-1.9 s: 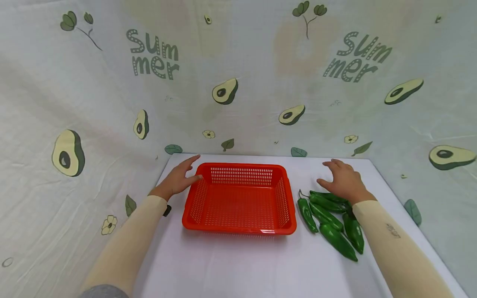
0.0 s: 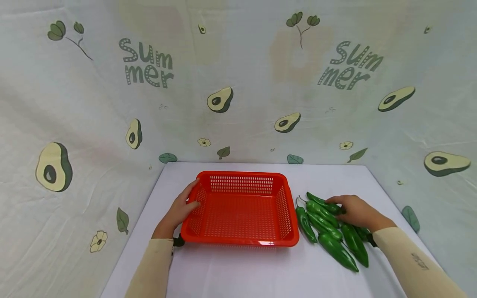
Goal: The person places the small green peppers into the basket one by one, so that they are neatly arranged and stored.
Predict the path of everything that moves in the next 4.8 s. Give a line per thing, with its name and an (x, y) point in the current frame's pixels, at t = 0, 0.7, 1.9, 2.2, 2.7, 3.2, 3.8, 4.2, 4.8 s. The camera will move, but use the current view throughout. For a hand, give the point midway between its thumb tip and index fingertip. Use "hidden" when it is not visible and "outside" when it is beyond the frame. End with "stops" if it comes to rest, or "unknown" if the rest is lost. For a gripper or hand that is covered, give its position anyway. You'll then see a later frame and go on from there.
small green pepper: (325, 204) (323, 203) (322, 205) (321, 204) (321, 202) (323, 202) (315, 184) (305, 177) (276, 165)
right hand: (334, 214) (332, 213) (329, 213) (328, 214) (328, 213) (330, 211) (321, 192) (312, 183) (283, 172)

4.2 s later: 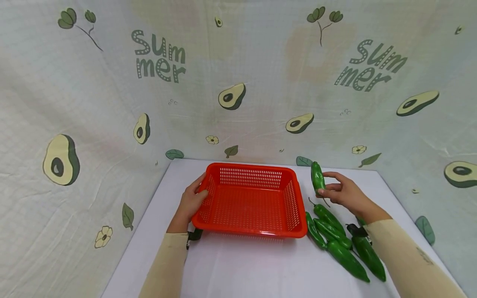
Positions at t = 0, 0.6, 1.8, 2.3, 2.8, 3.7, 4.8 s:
small green pepper: (317, 178) (288, 165) (227, 181) (220, 185) (220, 193) (217, 197) (219, 198)
right hand: (324, 184) (295, 173) (231, 190) (224, 195) (224, 200) stops

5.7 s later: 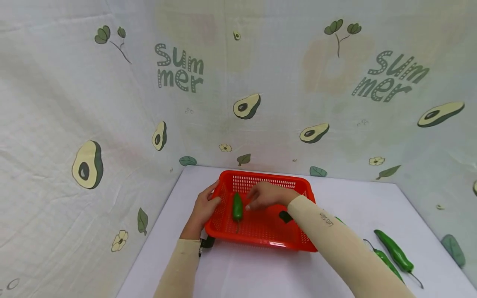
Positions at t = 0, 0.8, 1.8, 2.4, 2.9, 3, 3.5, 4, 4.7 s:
small green pepper: (343, 230) (343, 230) (346, 231) (349, 233) (348, 235) (348, 235) (349, 232) (352, 229) (348, 219)
right hand: (248, 206) (301, 199) (344, 227) (348, 233) (344, 234) (344, 234) (346, 231) (352, 222) (350, 211)

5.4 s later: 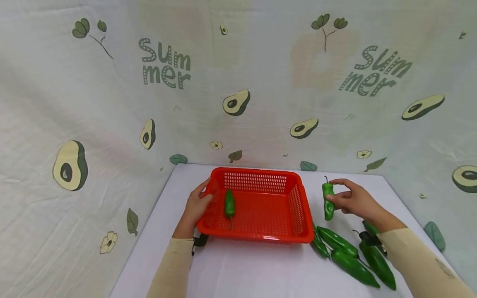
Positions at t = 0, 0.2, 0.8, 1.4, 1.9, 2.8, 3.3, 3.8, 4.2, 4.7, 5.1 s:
small green pepper: (329, 200) (320, 195) (286, 185) (251, 188) (242, 193) (241, 204) (240, 205) (239, 209) (237, 210) stops
right hand: (331, 192) (323, 186) (288, 177) (251, 180) (241, 185) (239, 198) (239, 200) (240, 203) stops

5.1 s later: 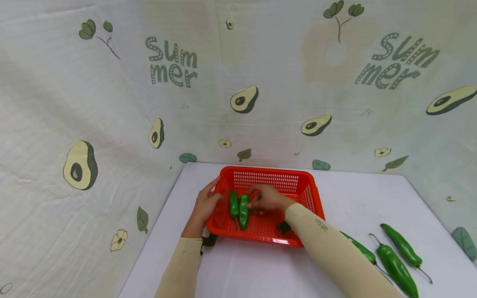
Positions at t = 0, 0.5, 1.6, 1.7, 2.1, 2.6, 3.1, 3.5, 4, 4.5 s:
right hand: (248, 205) (249, 205) (247, 205) (247, 205) (247, 203) (260, 198) (312, 198) (364, 225) (405, 235) (407, 237)

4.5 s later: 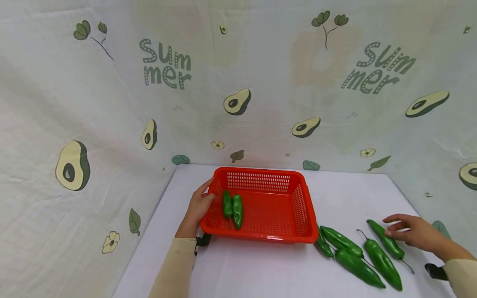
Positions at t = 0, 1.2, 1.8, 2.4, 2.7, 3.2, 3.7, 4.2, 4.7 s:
small green pepper: (386, 239) (384, 241) (384, 242) (384, 235) (384, 229) (378, 219) (357, 203) (328, 185) (293, 183)
right hand: (389, 231) (378, 230) (378, 233) (380, 225) (382, 219) (378, 209) (359, 189) (331, 173) (295, 170)

